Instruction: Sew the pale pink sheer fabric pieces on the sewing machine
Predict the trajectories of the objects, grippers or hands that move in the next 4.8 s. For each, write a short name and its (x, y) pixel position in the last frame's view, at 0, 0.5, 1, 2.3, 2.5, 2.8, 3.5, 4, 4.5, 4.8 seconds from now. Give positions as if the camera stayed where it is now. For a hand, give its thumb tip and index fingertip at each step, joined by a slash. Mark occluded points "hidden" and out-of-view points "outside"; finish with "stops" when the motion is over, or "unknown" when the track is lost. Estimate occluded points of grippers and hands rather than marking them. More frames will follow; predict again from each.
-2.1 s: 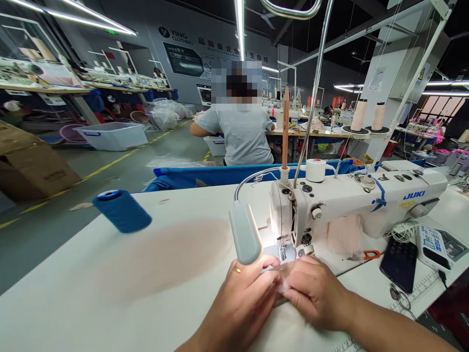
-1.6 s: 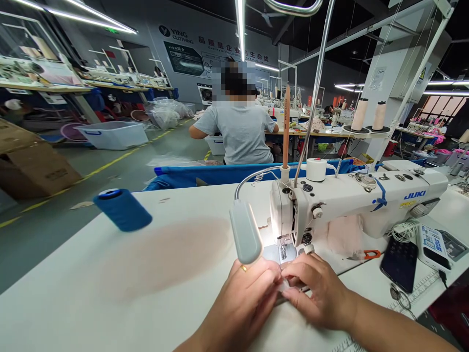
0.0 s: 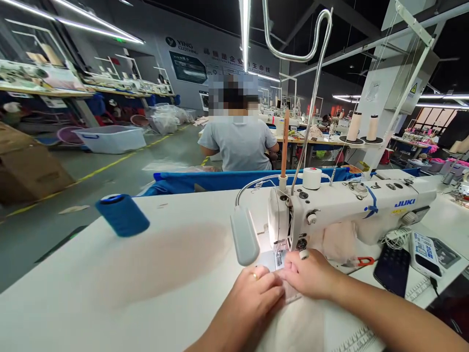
pale pink sheer fabric piece: (293, 311) (291, 302) (289, 294) (288, 265) (290, 267) (291, 269) (287, 271) (285, 287) stops
left hand: (278, 289)/(280, 303) (274, 289)/(279, 293) (274, 287)/(280, 283) (277, 264)/(274, 280) (275, 263)/(274, 278) (273, 266)/(278, 279) (280, 276)/(275, 287) (270, 288)/(274, 300) (275, 299)/(279, 310) (273, 289)/(280, 299)
right hand: (287, 273)/(289, 276) (294, 281)/(286, 282) (294, 269)/(283, 262) (304, 258)/(299, 267) (307, 258)/(298, 264) (308, 260)/(292, 262) (304, 264)/(284, 266) (291, 299)/(284, 292) (283, 337)/(296, 305) (280, 319)/(295, 296)

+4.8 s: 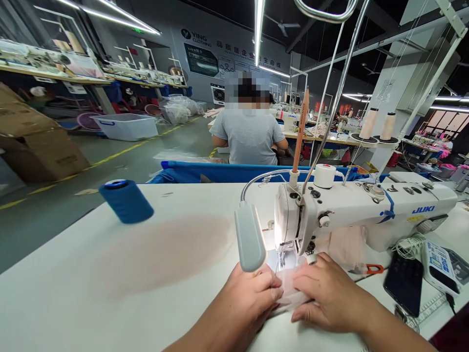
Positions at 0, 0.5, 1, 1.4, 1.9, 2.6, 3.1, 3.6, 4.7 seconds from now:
pale pink sheer fabric piece: (289, 289) (288, 284) (288, 277) (287, 273) (283, 266) (283, 283) (284, 281) (283, 280) (280, 262)
left hand: (277, 291)/(283, 302) (276, 286)/(283, 297) (275, 277)/(284, 289) (274, 272)/(281, 280) (273, 273)/(275, 259) (274, 294)/(272, 299) (279, 299)/(284, 301) (279, 304)/(284, 306) unknown
right hand: (282, 326)/(299, 300) (287, 308)/(295, 296) (285, 300)/(298, 290) (287, 289)/(291, 275) (288, 286)/(290, 272) (296, 298)/(290, 301) (300, 296)/(293, 301) (302, 291)/(292, 293) (299, 280)/(287, 277)

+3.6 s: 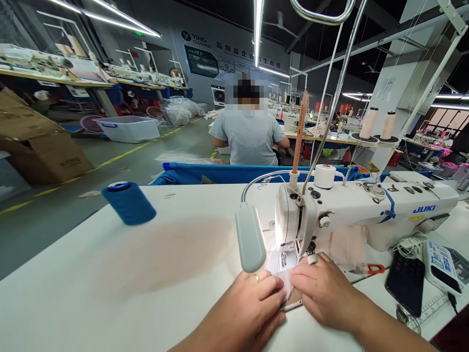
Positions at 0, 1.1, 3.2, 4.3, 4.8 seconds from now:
pale pink sheer fabric piece: (284, 280) (281, 262) (344, 232) hidden hidden
pale pink sheer fabric piece: hidden hidden hidden (302, 309) (285, 323)
right hand: (303, 291)/(293, 293) (300, 280)/(289, 277) (317, 241)/(310, 234) (317, 307)/(299, 278) (301, 316)/(302, 319)

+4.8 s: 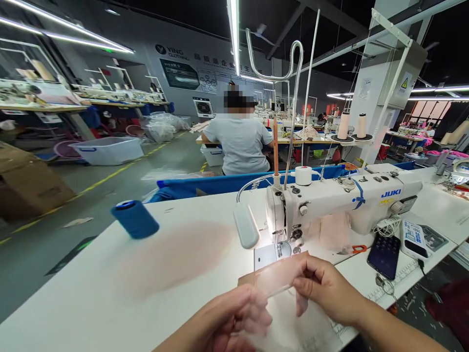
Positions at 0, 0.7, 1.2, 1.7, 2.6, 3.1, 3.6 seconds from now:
pale pink sheer fabric piece: (278, 293) (288, 283) (283, 291) (285, 296) (282, 294) (284, 290) (286, 286)
right hand: (289, 283)/(294, 292) (295, 296)/(296, 279) (280, 282)/(288, 275) (278, 281)/(282, 278) (272, 281)/(278, 279) unknown

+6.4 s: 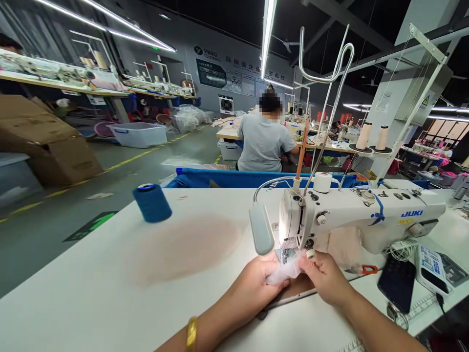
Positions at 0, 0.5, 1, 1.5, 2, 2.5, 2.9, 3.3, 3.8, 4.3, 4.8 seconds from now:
pale pink sheer fabric piece: (286, 271) (288, 295) (286, 291) (287, 289) (290, 273) (289, 268) (289, 278) (288, 287) (287, 279) (287, 274) (286, 268)
left hand: (284, 277)/(280, 293) (275, 299)/(286, 313) (278, 281)/(285, 290) (281, 285)/(284, 296) (274, 286)/(284, 294) (279, 276)/(289, 287) (271, 278)/(283, 288) (273, 292)/(284, 305) (276, 278)/(285, 288) (278, 270)/(284, 286) (271, 266)/(282, 272)
right hand: (299, 256)/(297, 279) (282, 315)/(306, 310) (286, 297)/(301, 295) (296, 289)/(287, 294) (302, 269)/(295, 277) (304, 259)/(298, 268) (298, 282)/(289, 285) (307, 294)/(303, 302) (302, 286)/(297, 292) (305, 283)/(295, 288) (300, 275)/(287, 268)

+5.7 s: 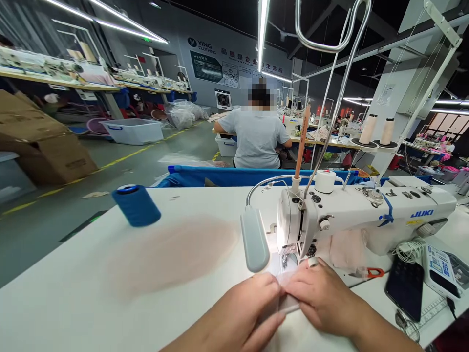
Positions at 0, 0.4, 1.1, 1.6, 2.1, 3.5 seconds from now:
pale pink sheer fabric piece: (286, 291) (288, 293) (287, 293) (287, 288) (283, 274) (265, 299)
left hand: (280, 314)/(283, 315) (273, 305)/(282, 316) (280, 302)/(285, 312) (279, 299)/(283, 315) (277, 284)/(285, 296) (250, 280)/(251, 285)
right hand: (300, 297)/(288, 303) (303, 296)/(299, 305) (305, 295)/(297, 302) (302, 296)/(300, 305) (303, 288)/(288, 290) outside

